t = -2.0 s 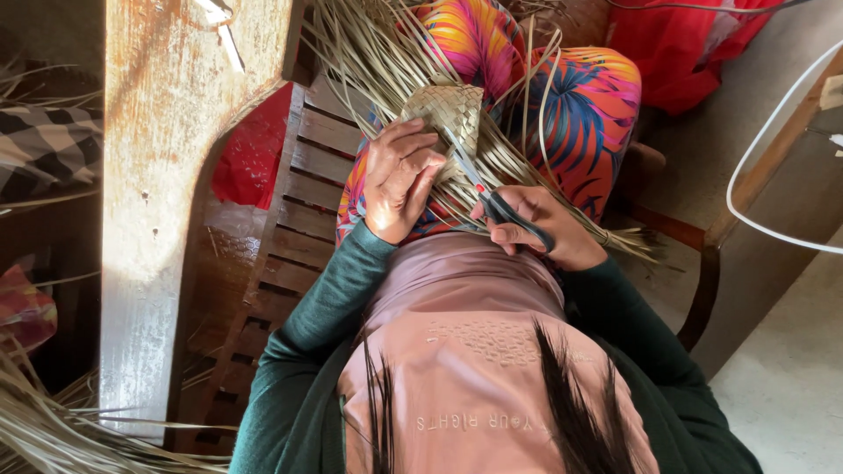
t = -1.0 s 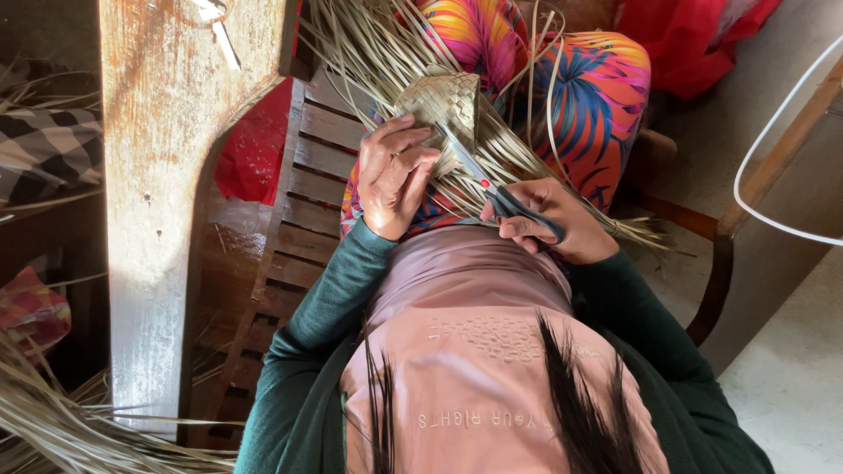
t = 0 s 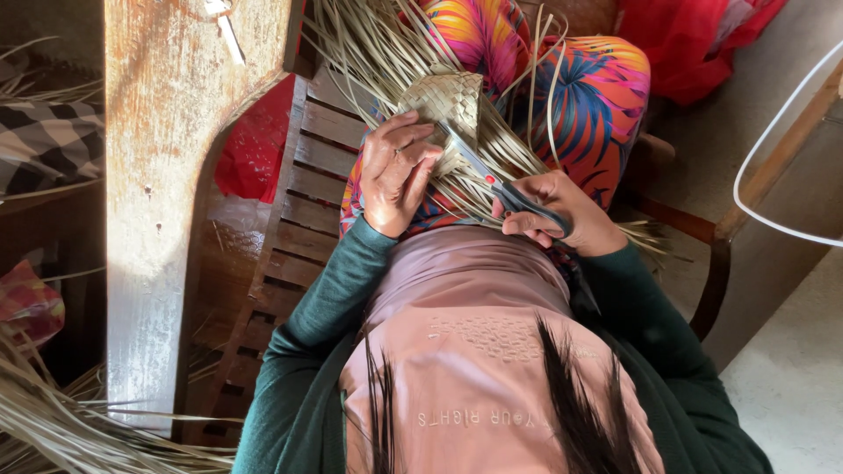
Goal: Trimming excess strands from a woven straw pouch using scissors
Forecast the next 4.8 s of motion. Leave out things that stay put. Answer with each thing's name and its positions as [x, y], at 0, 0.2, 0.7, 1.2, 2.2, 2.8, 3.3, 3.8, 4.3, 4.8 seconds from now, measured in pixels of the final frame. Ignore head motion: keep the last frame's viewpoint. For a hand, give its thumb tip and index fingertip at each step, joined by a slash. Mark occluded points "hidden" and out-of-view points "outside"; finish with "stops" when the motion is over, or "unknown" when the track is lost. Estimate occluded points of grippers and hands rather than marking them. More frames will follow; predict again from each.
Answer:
small woven straw pouch: [443, 113] [440, 112] [438, 121] [425, 122] [443, 122] [447, 113] [447, 110] [444, 114] stops
gray-handled scissors with red pivot: [490, 180] [492, 182] [513, 100] [483, 96] [535, 93] [507, 202] [501, 194] [490, 194] [486, 191] [478, 188]
left hand: [435, 156]/[439, 148] [431, 156]/[435, 147] [422, 161]/[424, 155] outside [451, 164]/[423, 141] [441, 150]/[423, 154] [451, 146]/[436, 151] [438, 161]/[435, 175] stops
right hand: [494, 235]/[519, 228] [496, 241]/[517, 234] [464, 167]/[490, 128] [443, 164]/[467, 137] [497, 168]/[509, 128] [530, 254]/[504, 251] [518, 244]/[497, 242] [505, 245]/[513, 240] [492, 244]/[509, 237] [479, 240]/[496, 237]

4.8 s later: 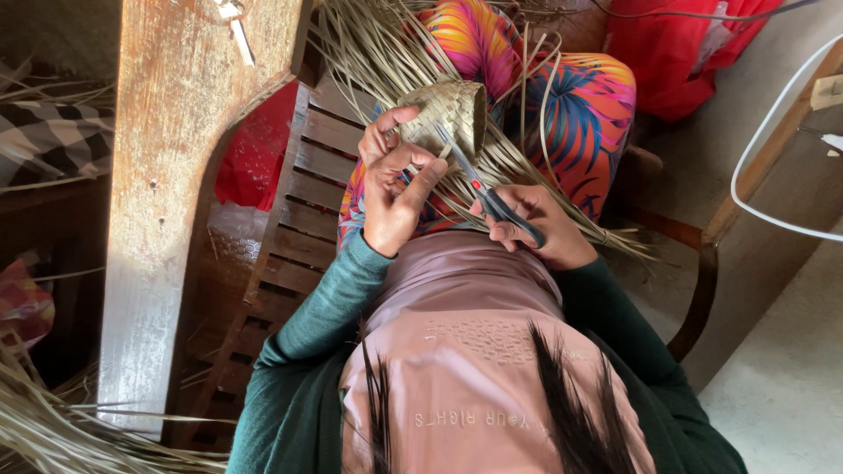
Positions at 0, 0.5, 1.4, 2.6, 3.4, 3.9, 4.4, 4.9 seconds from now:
small woven straw pouch: [444, 117] [444, 117] [448, 128] [500, 123] [453, 133] [464, 136] [479, 136] [468, 131]
gray-handled scissors with red pivot: [477, 186] [477, 185] [519, 100] [600, 95] [554, 91] [554, 122] [591, 105] [589, 107]
right hand: [478, 236]/[495, 233] [488, 230]/[503, 234] [470, 163]/[497, 123] [529, 165]/[556, 128] [491, 175]/[513, 128] [494, 186]/[518, 143] [511, 176]/[541, 133] [513, 182]/[541, 135]

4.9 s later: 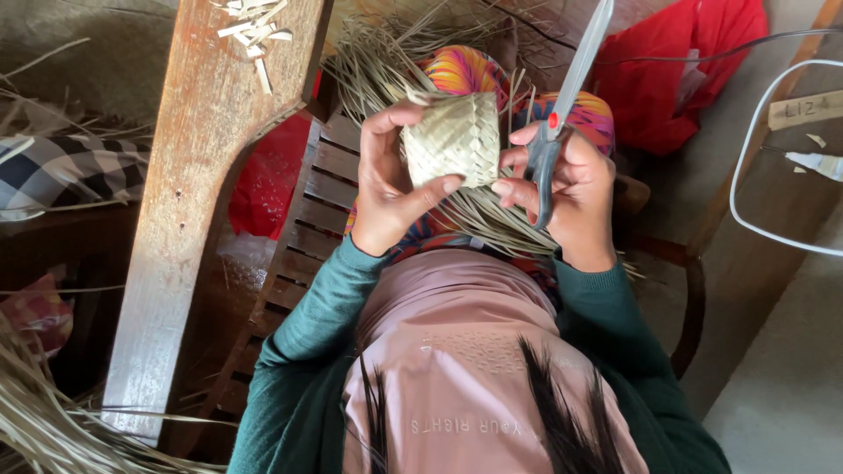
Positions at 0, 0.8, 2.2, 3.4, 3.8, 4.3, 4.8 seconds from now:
small woven straw pouch: [450, 141] [440, 153] [433, 154] [425, 145] stops
gray-handled scissors with red pivot: [553, 120] [491, 133] [473, 134] [475, 212] [477, 211] [480, 208] [483, 206]
left hand: [466, 182]/[416, 116] [447, 168]/[449, 159] [436, 173]/[437, 163] [426, 180]/[428, 176] [423, 185]/[428, 178] [426, 178]/[429, 178] [430, 176]/[428, 179]
right hand: [493, 186]/[514, 145] [462, 185]/[473, 155] [452, 189]/[462, 157] [487, 260]/[495, 252] [483, 260]/[500, 247] [487, 255]/[505, 241] [492, 256]/[509, 241]

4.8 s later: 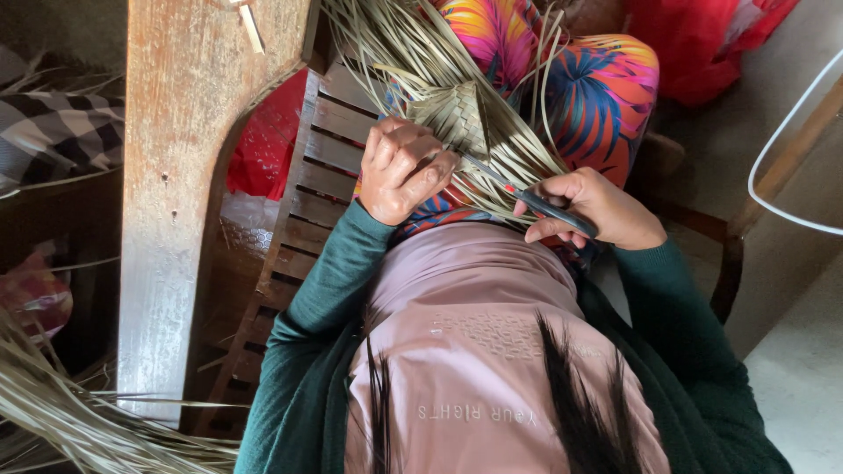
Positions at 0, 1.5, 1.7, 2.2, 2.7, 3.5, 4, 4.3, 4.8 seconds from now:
small woven straw pouch: [449, 120] [454, 124] [469, 117] [470, 137] [475, 164] [517, 153] [493, 132] [487, 133] [500, 146]
gray-handled scissors with red pivot: [511, 190] [546, 77] [580, 64] [579, 81] [595, 129] [617, 94] [586, 73] [570, 79] [604, 85]
right hand: [520, 247]/[539, 229] [482, 154]/[508, 121] [500, 150]/[532, 108] [503, 170]/[531, 126] [502, 197]/[539, 160] [535, 177]/[566, 154] [522, 135]/[542, 134] [501, 141]/[529, 143] [519, 172]/[555, 166]

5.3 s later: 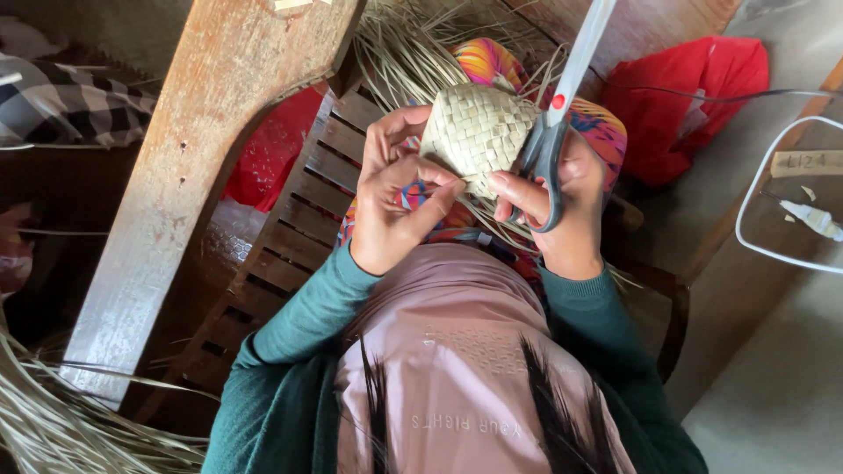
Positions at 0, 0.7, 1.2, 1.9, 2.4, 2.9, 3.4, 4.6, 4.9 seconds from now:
small woven straw pouch: [478, 136] [505, 114] [524, 119] [481, 163] [452, 149] [451, 130] stops
gray-handled scissors with red pivot: [558, 103] [599, 161] [625, 163] [573, 123] [516, 97] [501, 213] [503, 208] [497, 198] [498, 195]
left hand: [461, 181]/[455, 176] [481, 184]/[467, 169] [506, 198]/[490, 194] [471, 172]/[469, 137] [469, 174]/[453, 126] [463, 165]/[440, 119] [464, 167]/[443, 122] [441, 165]/[451, 158] [441, 166]/[452, 157]
right hand: [487, 177]/[517, 156] [495, 182]/[539, 168] [519, 187]/[573, 152] [502, 180]/[529, 187] [481, 143]/[491, 135] [497, 264]/[509, 257] [529, 244]/[506, 248] [507, 247]/[513, 233] [507, 244]/[517, 232]

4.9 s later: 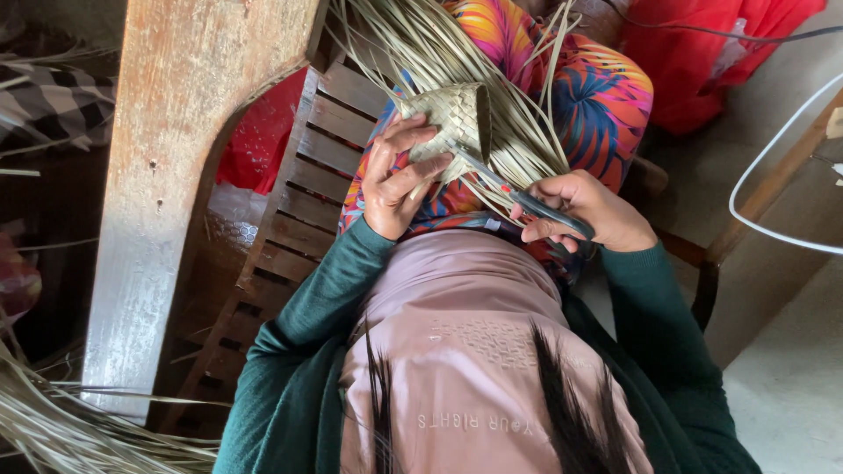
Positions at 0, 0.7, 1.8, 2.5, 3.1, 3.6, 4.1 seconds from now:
small woven straw pouch: [447, 128] [443, 129] [448, 101] [484, 105] [479, 119] [474, 148] [486, 168]
gray-handled scissors with red pivot: [507, 190] [523, 200] [580, 57] [615, 156] [631, 131] [665, 140] [672, 153]
left hand: [440, 170]/[453, 157] [435, 169]/[443, 158] outside [465, 223]/[410, 177] [476, 232]/[456, 226] [460, 247]/[451, 234] [461, 235]/[474, 225]
right hand: [519, 244]/[530, 229] [530, 252]/[539, 228] [486, 144]/[519, 102] [484, 177]/[538, 152] [492, 185]/[549, 149] [508, 203]/[563, 162] [527, 210]/[564, 184]

